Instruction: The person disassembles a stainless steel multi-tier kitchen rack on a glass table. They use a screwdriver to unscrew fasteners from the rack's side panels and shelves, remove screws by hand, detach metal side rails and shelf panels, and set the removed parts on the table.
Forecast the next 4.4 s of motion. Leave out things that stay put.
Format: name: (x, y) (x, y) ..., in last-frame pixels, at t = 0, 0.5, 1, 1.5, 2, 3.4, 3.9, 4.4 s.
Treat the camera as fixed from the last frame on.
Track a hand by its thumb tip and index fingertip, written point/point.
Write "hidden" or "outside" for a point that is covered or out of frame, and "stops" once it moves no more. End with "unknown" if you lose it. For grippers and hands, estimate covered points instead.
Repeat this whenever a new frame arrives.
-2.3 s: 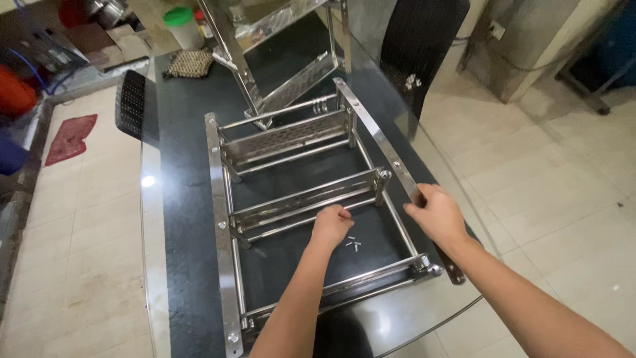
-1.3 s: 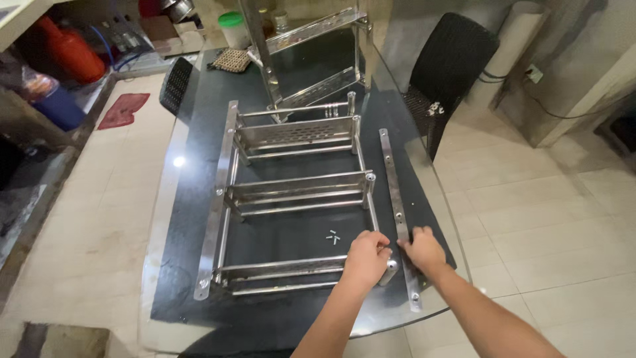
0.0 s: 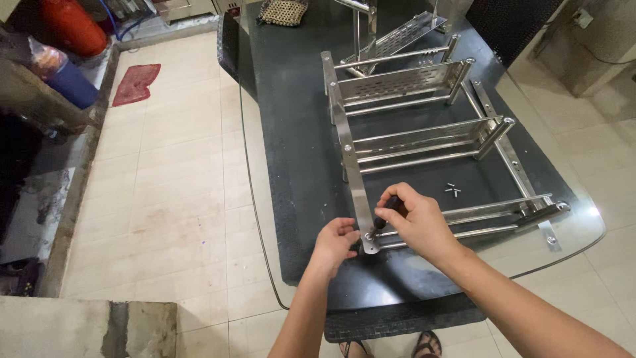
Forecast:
black-handled screwdriver: (385, 215) (384, 213) (372, 222) (360, 231) hidden (366, 231) (363, 223) (362, 224)
steel multi-tier rack: (422, 144) (427, 145) (421, 147) (412, 148) (408, 148) (405, 149) (402, 146) (405, 152)
left hand: (357, 233)/(354, 223) (366, 229)/(367, 221) (366, 230)/(365, 225) (367, 230)/(367, 222) (370, 232)/(370, 224) (360, 231)/(372, 213) (373, 233)/(375, 220) (373, 238)/(375, 222)
right hand: (379, 210)/(383, 203) (373, 210)/(381, 201) (359, 220)/(377, 215) (359, 225)/(371, 216) (355, 227)/(365, 222) (363, 223)/(369, 215) (361, 227)/(373, 217) (359, 228)/(369, 215)

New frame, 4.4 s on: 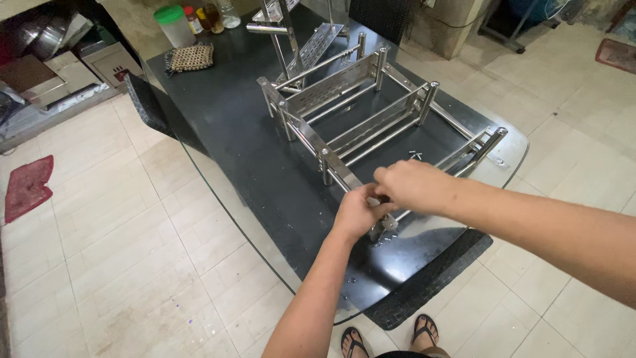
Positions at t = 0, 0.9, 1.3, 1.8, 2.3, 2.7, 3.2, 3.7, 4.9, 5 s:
black-handled screwdriver: (383, 199) (385, 199) (386, 201) (387, 202) (386, 201) (389, 193) (392, 201) (390, 198) (406, 189) (410, 185)
left hand: (392, 209)/(386, 196) (393, 213)/(388, 198) (394, 212)/(390, 199) (390, 214)/(387, 202) (397, 214)/(395, 198) (396, 210)/(389, 198) (400, 215)/(392, 200) (399, 211)/(393, 196) (390, 221)/(390, 211) (390, 220)/(389, 214)
right hand: (382, 203)/(384, 188) (384, 192)/(394, 184) (384, 196)/(389, 183) (387, 197)/(396, 186) (386, 196)/(396, 187) (386, 192)/(397, 179) (393, 195)/(399, 182) (387, 197)/(396, 186) (411, 182)/(412, 176) (417, 178)/(418, 172)

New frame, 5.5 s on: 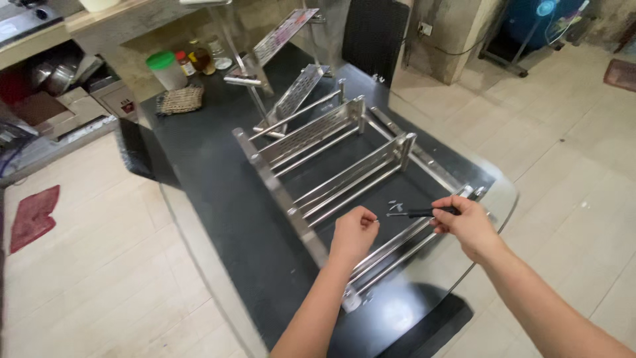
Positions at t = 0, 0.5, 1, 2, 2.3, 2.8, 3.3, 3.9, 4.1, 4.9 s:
black-handled screwdriver: (421, 213) (437, 196) (426, 190) (297, 192) (292, 200) (284, 203) (283, 198) (291, 188) stops
steel multi-tier rack: (350, 183) (350, 183) (350, 183) (352, 169) (357, 169) (353, 172) (352, 168) (345, 173) stops
left hand: (376, 226)/(373, 221) (379, 216)/(377, 213) (379, 209)/(370, 204) (305, 217)/(294, 203) (310, 217)/(288, 200) (316, 214)/(288, 197) (314, 213)/(289, 195) (307, 194)/(298, 183) (305, 195)/(304, 183) (303, 196)/(304, 181)
right hand: (434, 211)/(432, 206) (448, 196)/(444, 191) (436, 188)/(431, 184) (302, 187)/(301, 181) (289, 193)/(300, 189) (299, 200)/(286, 199) (291, 198)/(276, 190) (293, 190)/(298, 174) (289, 199)/(285, 185) (292, 190)/(287, 183)

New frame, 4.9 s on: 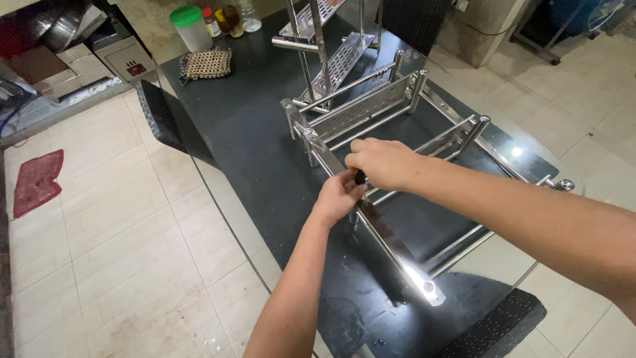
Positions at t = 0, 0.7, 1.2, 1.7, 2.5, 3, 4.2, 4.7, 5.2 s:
black-handled screwdriver: (360, 177) (359, 178) (360, 173) (359, 180) (399, 162) (488, 194) (371, 128) (315, 124) (312, 125)
steel multi-tier rack: (419, 161) (419, 159) (420, 160) (420, 159) (419, 173) (422, 175) (422, 175) (417, 179) (408, 180)
left hand: (369, 186)/(368, 169) (371, 185)/(363, 171) (369, 185)/(361, 173) (357, 197)/(356, 186) (371, 183)/(371, 176) (433, 214)/(432, 212) (311, 171)/(301, 164) (318, 152)/(300, 146) (323, 151)/(310, 143)
right hand: (363, 180)/(356, 171) (362, 179)/(357, 169) (359, 185)/(356, 164) (361, 185)/(357, 176) (413, 160)/(405, 153) (500, 190)/(495, 188) (373, 121)/(370, 118) (315, 118)/(316, 113) (311, 118)/(313, 112)

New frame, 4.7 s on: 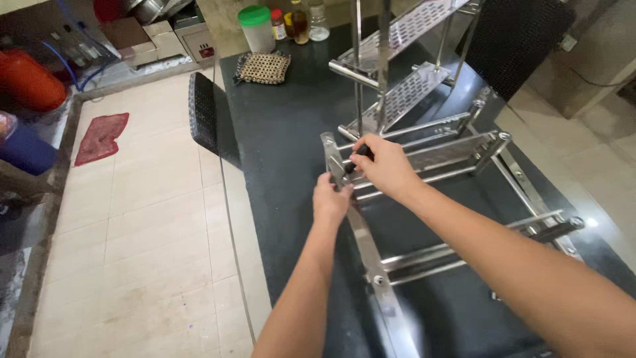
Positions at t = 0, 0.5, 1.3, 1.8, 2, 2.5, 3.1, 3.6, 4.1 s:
black-handled screwdriver: (353, 164) (349, 165) (343, 167) stops
steel multi-tier rack: (457, 251) (446, 248) (441, 242) (440, 239) (439, 240) (439, 244) stops
left hand: (351, 188)/(334, 176) (356, 188)/(344, 176) (358, 185)/(341, 173) (355, 185)/(337, 173) (357, 183)/(339, 171) (353, 175)/(351, 167) (356, 179)/(350, 167) (359, 178)/(353, 158) (357, 178)/(350, 155)
right hand: (354, 158)/(357, 152) (349, 157)/(353, 150) (337, 160)/(350, 155) (342, 164)/(348, 157) (344, 175)/(338, 169) (332, 166)/(328, 150) (337, 166)/(348, 157) (347, 162)/(348, 150) (348, 174)/(337, 150)

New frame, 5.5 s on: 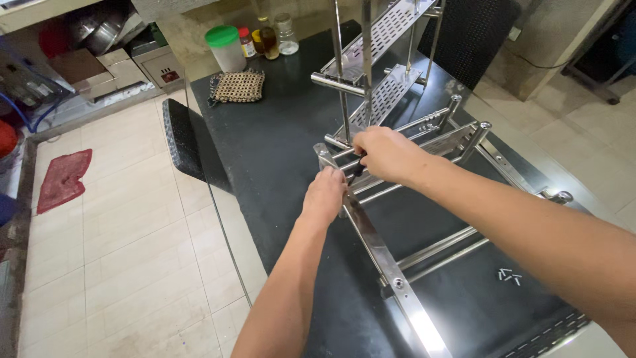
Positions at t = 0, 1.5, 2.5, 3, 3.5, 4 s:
black-handled screwdriver: (358, 165) (518, 239) (328, 143) (328, 148) (324, 147) (334, 147)
steel multi-tier rack: (452, 241) (432, 237) (454, 254) (453, 260) (458, 251) (460, 247)
left hand: (346, 186)/(341, 181) (456, 265)/(451, 249) (333, 175)/(317, 162) (342, 177)/(323, 148) stops
right hand: (363, 162)/(362, 153) (522, 231)/(524, 223) (329, 133)/(336, 124) (331, 137)/(342, 133) (320, 140)/(332, 138) (332, 141)/(349, 134)

